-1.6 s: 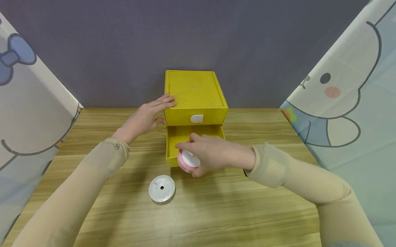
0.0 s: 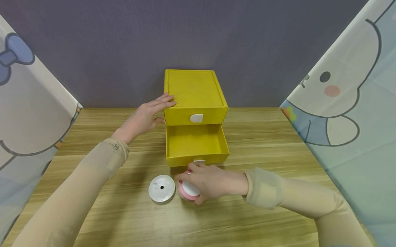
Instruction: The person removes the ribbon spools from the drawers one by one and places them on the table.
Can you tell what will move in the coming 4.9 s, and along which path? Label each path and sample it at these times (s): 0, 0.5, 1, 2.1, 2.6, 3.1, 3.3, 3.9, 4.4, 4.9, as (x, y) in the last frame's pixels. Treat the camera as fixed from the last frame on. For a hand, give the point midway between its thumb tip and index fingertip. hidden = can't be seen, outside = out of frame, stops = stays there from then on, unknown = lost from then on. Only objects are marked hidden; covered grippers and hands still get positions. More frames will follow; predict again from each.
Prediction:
right hand: (184, 196) (184, 196) (183, 195) (183, 194) (183, 195) (182, 195) (182, 196) (183, 198) (184, 191) (190, 176)

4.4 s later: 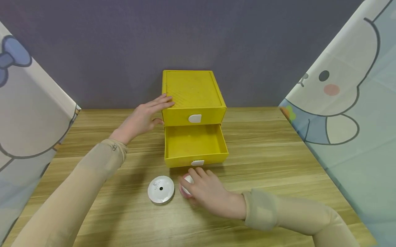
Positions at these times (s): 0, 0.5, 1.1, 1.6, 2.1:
right hand: (183, 191) (189, 176) (189, 167) (190, 162) (187, 157)

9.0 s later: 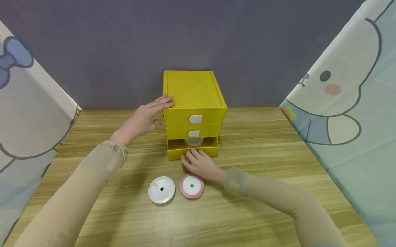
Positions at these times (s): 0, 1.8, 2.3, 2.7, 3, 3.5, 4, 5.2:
yellow drawer with white handle: (193, 150) (193, 153) (194, 156) stops
cream ribbon spool: (194, 142) (195, 145) (195, 147) (195, 149) stops
right hand: (184, 160) (188, 170) (189, 174) (189, 177) (189, 180) (190, 184) (195, 178) (185, 157)

